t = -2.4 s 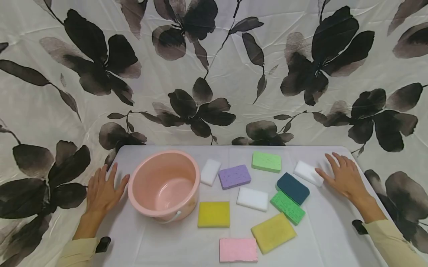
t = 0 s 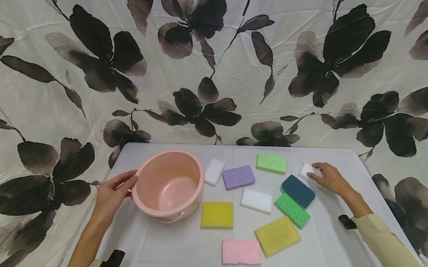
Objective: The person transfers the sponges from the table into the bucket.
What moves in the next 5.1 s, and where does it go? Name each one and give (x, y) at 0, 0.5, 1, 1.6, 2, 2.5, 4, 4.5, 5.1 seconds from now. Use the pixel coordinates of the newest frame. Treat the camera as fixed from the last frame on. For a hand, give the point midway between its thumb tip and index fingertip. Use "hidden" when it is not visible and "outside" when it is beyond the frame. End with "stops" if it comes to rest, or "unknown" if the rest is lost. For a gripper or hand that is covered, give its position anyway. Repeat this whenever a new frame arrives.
white rectangular sponge: (311, 174) (315, 178) (315, 175) (305, 166) (294, 160) (275, 154) (218, 151) (193, 164) (179, 179)
right hand: (304, 170) (306, 170) (307, 167) (302, 158) (292, 152) (275, 147) (217, 142) (192, 154) (176, 169)

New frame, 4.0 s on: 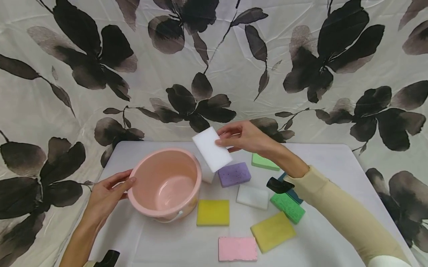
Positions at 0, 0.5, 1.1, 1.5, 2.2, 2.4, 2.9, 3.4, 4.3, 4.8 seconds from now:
white rectangular sponge: (212, 149) (187, 162) (173, 178) (168, 189) (168, 200) (169, 200) (173, 200) stops
right hand: (212, 140) (186, 152) (170, 168) (164, 180) (162, 194) (163, 194) (161, 185) (170, 173) (220, 162) (237, 170)

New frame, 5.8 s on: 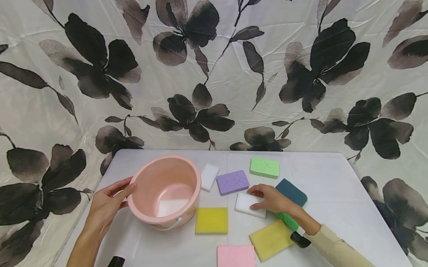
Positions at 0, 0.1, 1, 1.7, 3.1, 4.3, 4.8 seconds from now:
white rectangular sponge: (251, 205) (251, 205) (250, 202) (244, 189) (200, 168) (169, 189) (171, 193)
right hand: (242, 199) (243, 200) (245, 194) (242, 181) (200, 161) (164, 180) (166, 185)

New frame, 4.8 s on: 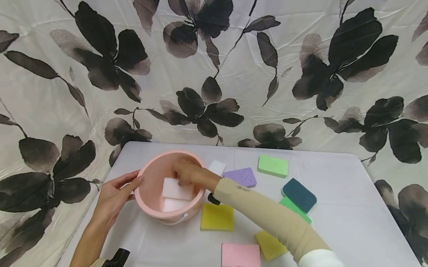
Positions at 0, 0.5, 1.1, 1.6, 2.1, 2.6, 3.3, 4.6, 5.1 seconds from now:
purple sponge: (241, 178) (241, 178) (241, 178) (241, 178) (243, 176) (243, 178) (242, 179) (215, 157) (193, 165)
right hand: (173, 180) (168, 172) (211, 154) (224, 164) (229, 172) (232, 174) (237, 172) (212, 151) (194, 155)

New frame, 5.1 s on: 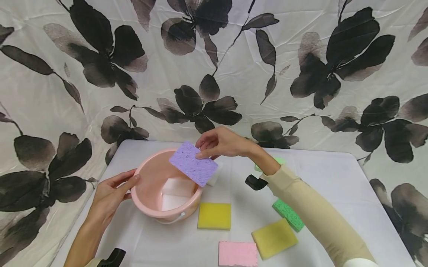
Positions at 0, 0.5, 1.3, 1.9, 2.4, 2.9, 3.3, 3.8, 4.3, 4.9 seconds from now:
purple sponge: (193, 164) (181, 173) (170, 191) (174, 196) stops
right hand: (192, 154) (179, 163) (166, 181) (166, 187) (166, 182) (167, 167) (177, 156) (195, 148) (208, 146) (215, 152)

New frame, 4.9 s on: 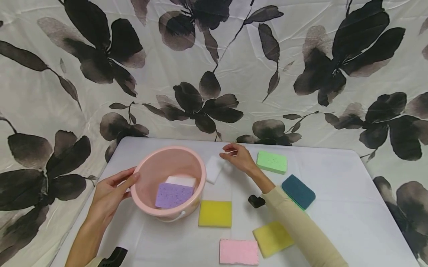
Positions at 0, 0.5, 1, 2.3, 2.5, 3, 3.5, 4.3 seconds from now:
white rectangular sponge: (214, 169) (214, 169) (214, 169) (221, 162) (221, 160) (219, 156) (204, 155) (175, 172)
right hand: (216, 152) (216, 160) (213, 164) (221, 151) (220, 149) (217, 143) (202, 141) (168, 158)

